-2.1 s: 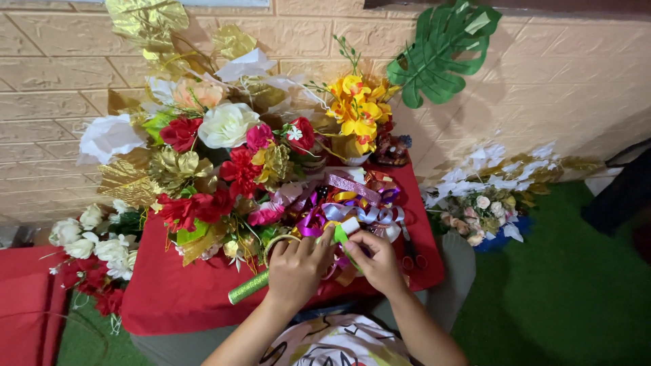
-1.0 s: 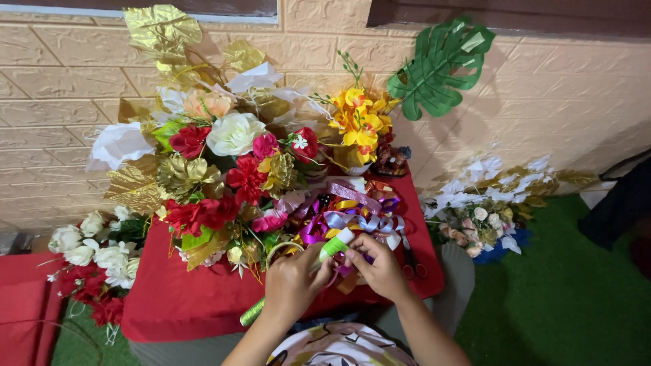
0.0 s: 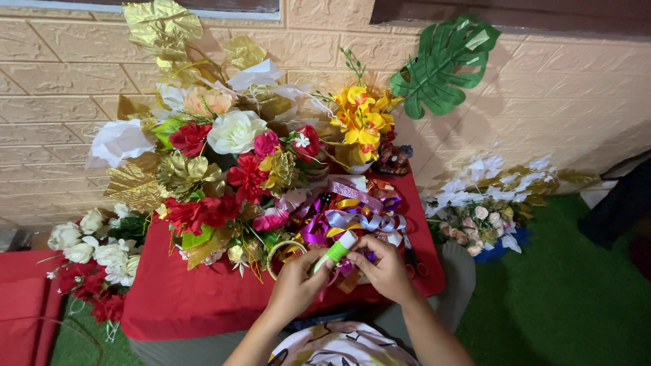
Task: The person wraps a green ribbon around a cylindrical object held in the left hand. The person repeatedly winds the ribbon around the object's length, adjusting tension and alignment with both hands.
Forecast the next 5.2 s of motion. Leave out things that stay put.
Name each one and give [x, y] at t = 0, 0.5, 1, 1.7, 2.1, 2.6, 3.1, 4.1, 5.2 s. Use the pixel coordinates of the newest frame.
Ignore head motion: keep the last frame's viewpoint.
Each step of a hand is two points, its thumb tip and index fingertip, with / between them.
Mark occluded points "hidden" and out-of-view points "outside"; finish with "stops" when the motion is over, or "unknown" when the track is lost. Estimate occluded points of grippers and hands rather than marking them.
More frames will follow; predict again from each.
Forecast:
white tube with green glitter wrap: [310, 277] [313, 298] [312, 297] [312, 299] [317, 304] [306, 298] [298, 295] [297, 290] [316, 291]
green ribbon: [337, 252] [339, 267] [342, 270] [342, 273] [344, 282] [344, 266] [344, 260] [341, 260] [338, 265]
left hand: [333, 262]/[338, 255] [330, 273]/[343, 283] [327, 270]/[342, 279] [328, 272]/[347, 280] [336, 287]/[351, 287] [341, 287]/[349, 286] [336, 278]/[341, 255] [328, 271]/[326, 254] [329, 272]/[343, 271]
right hand: [349, 254]/[349, 256] [350, 261]/[350, 256] [354, 264]/[357, 261] [347, 261]/[348, 255] [347, 278]/[346, 267] [353, 269]/[340, 253] [351, 261]/[339, 248] [356, 264]/[353, 267] [359, 258]/[354, 265]

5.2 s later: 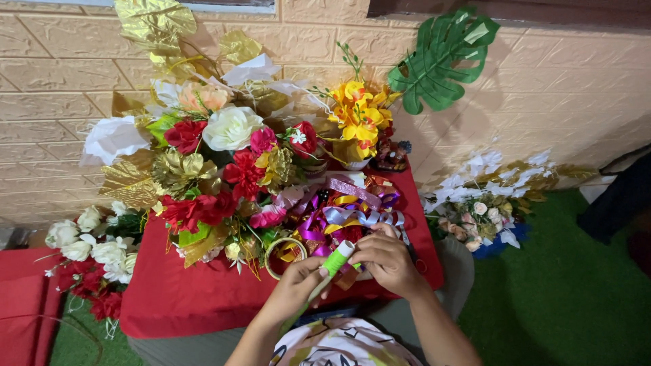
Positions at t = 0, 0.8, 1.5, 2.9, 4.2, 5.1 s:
white tube with green glitter wrap: [314, 288] [315, 295] [317, 295] [317, 279] [302, 279] [303, 280]
green ribbon: [336, 262] [338, 262] [342, 261] [348, 255] [345, 249] [365, 259]
left hand: [327, 269]/[341, 267] [330, 265]/[344, 263] [332, 266]/[338, 271] [337, 265]/[336, 247] [334, 262]/[328, 247] [332, 264]/[330, 248]
right hand: [357, 255]/[352, 262] [357, 255]/[355, 258] [365, 251]/[360, 256] [375, 226]/[371, 216] [367, 233]/[361, 222] [374, 243]/[375, 251]

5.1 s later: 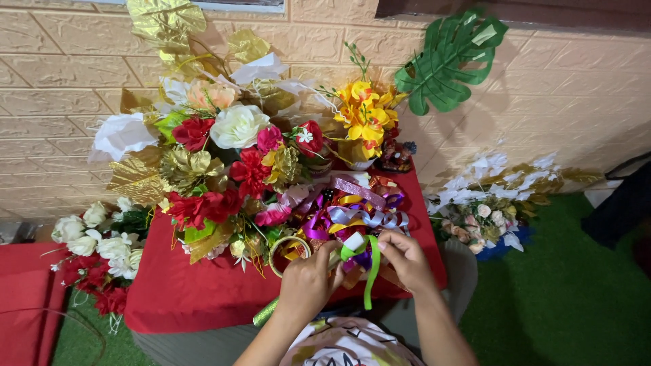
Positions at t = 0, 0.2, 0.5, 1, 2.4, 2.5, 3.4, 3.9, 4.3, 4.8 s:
green ribbon: [370, 259] [368, 260] [348, 267] [348, 255] [351, 252] stops
right hand: [379, 244]/[380, 251] [372, 247]/[377, 258] [358, 262]/[354, 233] [358, 264]/[355, 272] [364, 260]/[361, 259] [360, 263]/[362, 256] [350, 260]/[347, 248] [354, 262]/[353, 256] [361, 251]/[362, 263] [371, 253]/[371, 265]

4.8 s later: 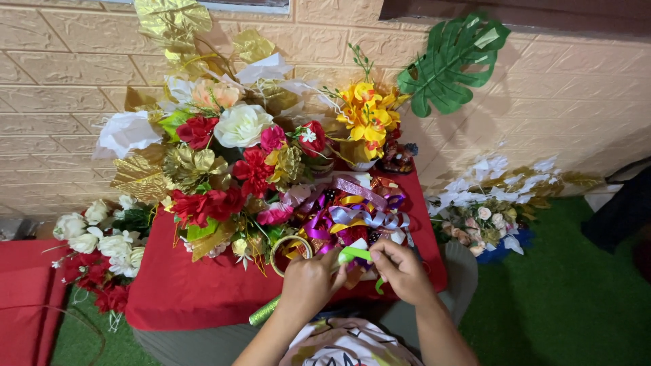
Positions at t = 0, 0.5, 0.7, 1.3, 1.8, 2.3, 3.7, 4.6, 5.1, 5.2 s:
left hand: [345, 265]/[338, 248] [345, 266]/[334, 275] [345, 265]/[332, 273] [344, 263]/[338, 251] [344, 263]/[335, 249] [343, 263]/[333, 249] [341, 261]/[340, 252] stops
right hand: [372, 253]/[372, 265] [370, 252]/[369, 262] [369, 252]/[368, 259] [374, 251]/[370, 253] [353, 264]/[356, 256] [367, 259]/[360, 260] [363, 256]/[365, 247] [356, 260]/[356, 251] [356, 263]/[357, 255] [362, 263]/[362, 253]

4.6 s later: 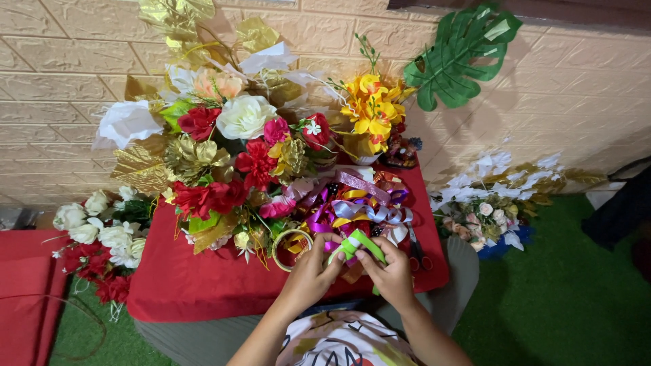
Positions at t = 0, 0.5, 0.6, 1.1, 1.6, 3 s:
right hand: [358, 254]/[358, 246] [358, 257]/[359, 250] [364, 258]/[365, 247] [363, 253]/[366, 244] [378, 249]/[375, 249] [366, 248]/[362, 239]

